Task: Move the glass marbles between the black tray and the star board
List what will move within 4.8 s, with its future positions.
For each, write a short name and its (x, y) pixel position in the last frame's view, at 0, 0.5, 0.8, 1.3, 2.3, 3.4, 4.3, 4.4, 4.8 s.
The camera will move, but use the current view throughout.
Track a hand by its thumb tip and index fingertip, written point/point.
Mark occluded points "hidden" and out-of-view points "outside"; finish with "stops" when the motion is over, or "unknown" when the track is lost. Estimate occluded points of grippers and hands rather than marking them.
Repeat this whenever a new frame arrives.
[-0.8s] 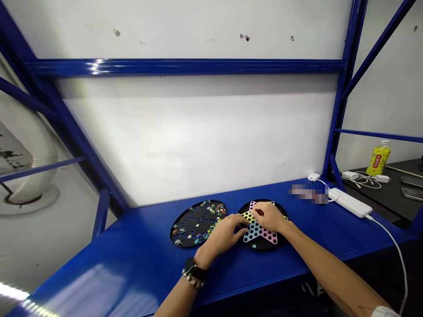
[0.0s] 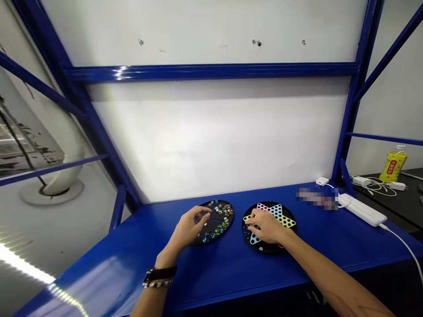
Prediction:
left hand: (208, 213)/(210, 213) (207, 230)/(210, 226) (205, 225)/(207, 223) (225, 231)/(229, 220) (219, 227)/(226, 220) (191, 225)/(195, 216) (218, 202)/(221, 201) (219, 201)/(223, 200) (224, 198)/(226, 197)
right hand: (249, 226)/(244, 225) (252, 228)/(247, 231) (254, 226)/(245, 228) (262, 211)/(256, 213) stops

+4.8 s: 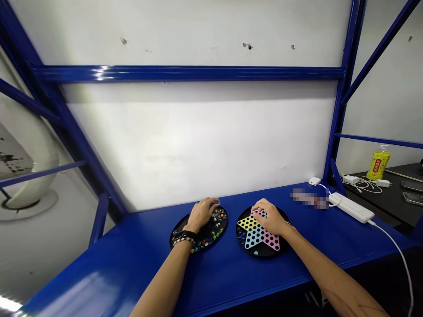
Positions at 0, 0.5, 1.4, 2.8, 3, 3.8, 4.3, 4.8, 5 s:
handful of light blue glass marbles: hidden (260, 200) (260, 203) (258, 207) (259, 207) (257, 209) (263, 206) stops
left hand: (218, 203)/(220, 201) (248, 202)/(253, 197) (223, 212)/(223, 214) (198, 215)/(202, 214) (187, 240)/(191, 237) (237, 202)/(241, 199) (180, 219)/(182, 216) (182, 218)/(185, 216) (201, 236)/(200, 240)
right hand: (254, 213)/(252, 214) (260, 193)/(259, 197) (263, 192)/(255, 195) (260, 194)/(254, 199) (259, 195)/(254, 199) (253, 200)/(252, 205) (264, 193)/(259, 198) (263, 194)/(262, 201) (263, 193)/(263, 201)

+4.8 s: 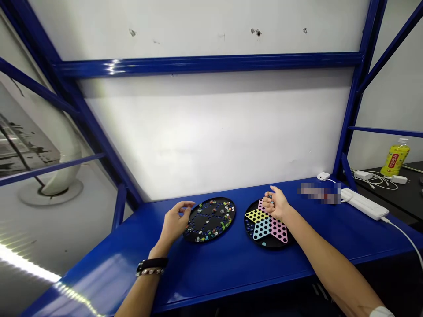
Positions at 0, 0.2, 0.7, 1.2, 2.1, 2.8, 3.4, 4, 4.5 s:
left hand: (192, 207)/(195, 206) (211, 225)/(209, 229) (212, 231)/(214, 233) (262, 201)/(263, 202) (215, 194)/(217, 201) (233, 216)/(233, 216) (231, 219)/(232, 218) (234, 198)/(236, 196) (219, 215)/(217, 216)
right hand: (269, 187)/(268, 193) (270, 187)/(270, 193) (269, 188)/(264, 194) (256, 192)/(258, 199) (238, 201)/(245, 210) (252, 195)/(247, 200) (256, 193)/(252, 201) (267, 185)/(265, 190) (262, 187)/(258, 196)

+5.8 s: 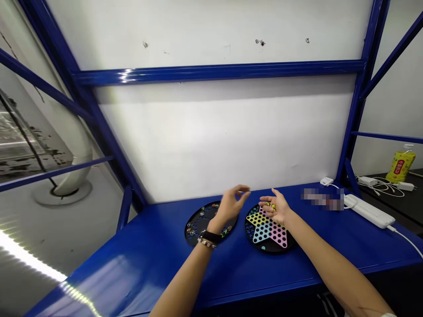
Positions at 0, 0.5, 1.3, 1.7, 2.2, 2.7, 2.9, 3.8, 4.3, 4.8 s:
left hand: (249, 194)/(250, 192) (216, 198)/(217, 199) (204, 205)/(205, 208) unknown
right hand: (271, 190)/(263, 196) (272, 190)/(265, 196) (259, 189)/(268, 199) (256, 201)/(265, 208) (259, 199)/(267, 206) (260, 196)/(268, 205) (263, 192)/(267, 202) (267, 203)/(270, 206) stops

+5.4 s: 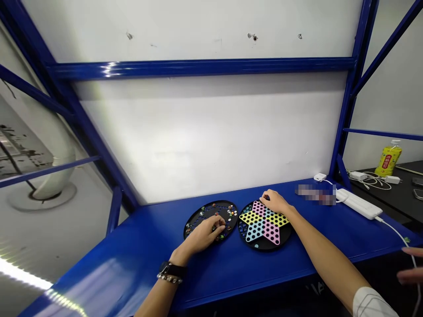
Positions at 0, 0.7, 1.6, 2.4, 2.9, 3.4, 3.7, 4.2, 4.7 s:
left hand: (225, 224)/(225, 226) (229, 211)/(234, 208) (224, 202)/(226, 202) (204, 212)/(207, 218) (213, 222)/(214, 224) (233, 211)/(234, 211) (279, 207)/(280, 205) (219, 194)/(220, 193) (204, 214)/(202, 212)
right hand: (261, 198)/(264, 202) (260, 198)/(264, 202) (261, 198)/(264, 203) (260, 199)/(264, 204) (260, 199)/(264, 204) (264, 188)/(264, 196) (278, 176)/(274, 185) (273, 184)/(273, 194) (273, 184)/(274, 194)

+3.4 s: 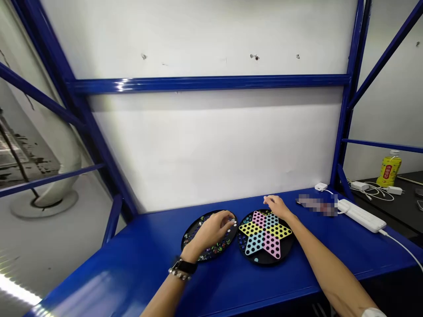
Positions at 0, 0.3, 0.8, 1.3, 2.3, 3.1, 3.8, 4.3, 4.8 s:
left hand: (234, 221)/(235, 222) (281, 217)/(282, 215) (219, 203)/(221, 203) (204, 224)/(202, 222) unknown
right hand: (265, 197)/(265, 206) (279, 185)/(275, 195) (274, 193)/(275, 203) (274, 194)/(275, 204) (273, 191)/(272, 201) (237, 213)/(242, 224) (250, 209)/(254, 217) (279, 240)/(281, 230) (285, 218)/(286, 219)

